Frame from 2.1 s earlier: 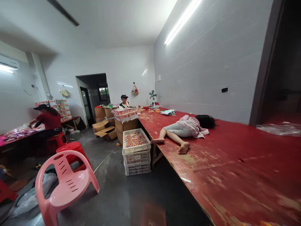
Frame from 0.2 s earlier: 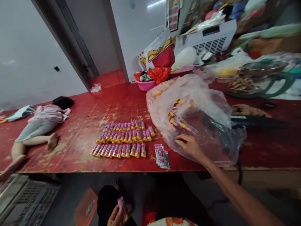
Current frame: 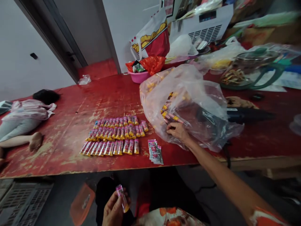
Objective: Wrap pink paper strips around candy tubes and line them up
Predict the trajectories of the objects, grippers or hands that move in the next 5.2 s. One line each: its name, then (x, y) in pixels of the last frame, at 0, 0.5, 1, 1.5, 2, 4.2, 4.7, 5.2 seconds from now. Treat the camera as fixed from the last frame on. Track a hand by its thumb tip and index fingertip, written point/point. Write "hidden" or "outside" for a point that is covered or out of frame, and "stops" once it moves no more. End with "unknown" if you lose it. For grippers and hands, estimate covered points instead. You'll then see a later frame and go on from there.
pink-wrapped candy tube with yellow cap: (122, 198) (122, 191) (123, 183) (117, 152) (134, 126) (136, 130) stops

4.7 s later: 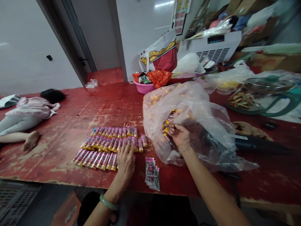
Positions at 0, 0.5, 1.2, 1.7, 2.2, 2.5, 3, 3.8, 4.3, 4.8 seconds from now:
pink-wrapped candy tube with yellow cap: (135, 144) (135, 144) (135, 144) (134, 144) (125, 184) (121, 192) (120, 196) (121, 193) (124, 200) (126, 202)
left hand: (130, 152)/(134, 146) (132, 151)/(135, 149) (113, 198)/(119, 189) (112, 212)/(117, 205) (124, 177)/(129, 168) (118, 185)/(123, 179) (120, 192)/(124, 182) (119, 188)/(124, 181) (123, 193)/(130, 185) (125, 194)/(133, 188)
right hand: (175, 126)/(174, 127) (174, 125)/(173, 127) (155, 145)/(153, 142) (135, 150)/(130, 137) (133, 189)/(121, 172) (134, 197)/(123, 195) (133, 202)/(119, 203) (135, 200)/(127, 195) (135, 205)/(125, 189) (135, 204)/(124, 184)

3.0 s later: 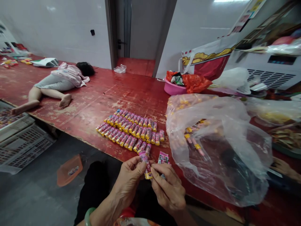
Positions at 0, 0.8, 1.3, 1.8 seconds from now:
pink-wrapped candy tube with yellow cap: (146, 166) (146, 164) (149, 170) (147, 173)
left hand: (149, 162)/(150, 157) (147, 159)/(150, 157) (150, 164)/(156, 161) (150, 166)/(156, 165)
right hand: (156, 175)/(149, 169) (156, 175)/(155, 167) (155, 178)/(155, 161) (153, 178)/(151, 158)

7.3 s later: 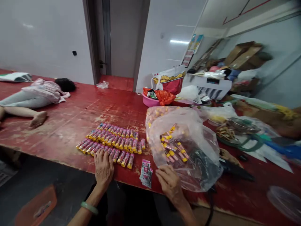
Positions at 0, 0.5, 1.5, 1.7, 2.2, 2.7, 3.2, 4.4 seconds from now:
pink printed wrapper sleeve: hidden (145, 170) (136, 178) (138, 179) (128, 180) (116, 180) (110, 180) (107, 182)
left hand: (110, 156)/(109, 151) (111, 157)/(109, 150) (136, 178)/(137, 179) (136, 177)/(135, 178) (129, 178)/(127, 181) (118, 178)/(119, 176) (110, 179)/(111, 175) (108, 181)/(110, 178)
right hand: (159, 169)/(155, 170) (147, 166)/(145, 171) (144, 185)/(137, 180) (147, 182)/(142, 180) (177, 156)/(173, 151) (174, 157)/(171, 152) (178, 160)/(173, 155) (130, 197)/(132, 191)

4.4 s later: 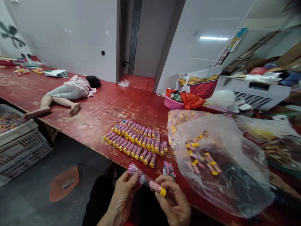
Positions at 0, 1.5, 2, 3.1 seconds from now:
pink printed wrapper sleeve: (136, 173) (147, 180) (150, 183) (149, 184)
candy tube with yellow cap: (155, 186) (148, 185) (151, 187) (151, 188)
left hand: (139, 173)/(138, 171) (151, 187)/(154, 183) (152, 195)/(156, 187) (157, 200)/(160, 193)
right hand: (160, 193)/(162, 188) (158, 201)/(153, 192) (161, 205)/(155, 199) (165, 203)/(160, 195)

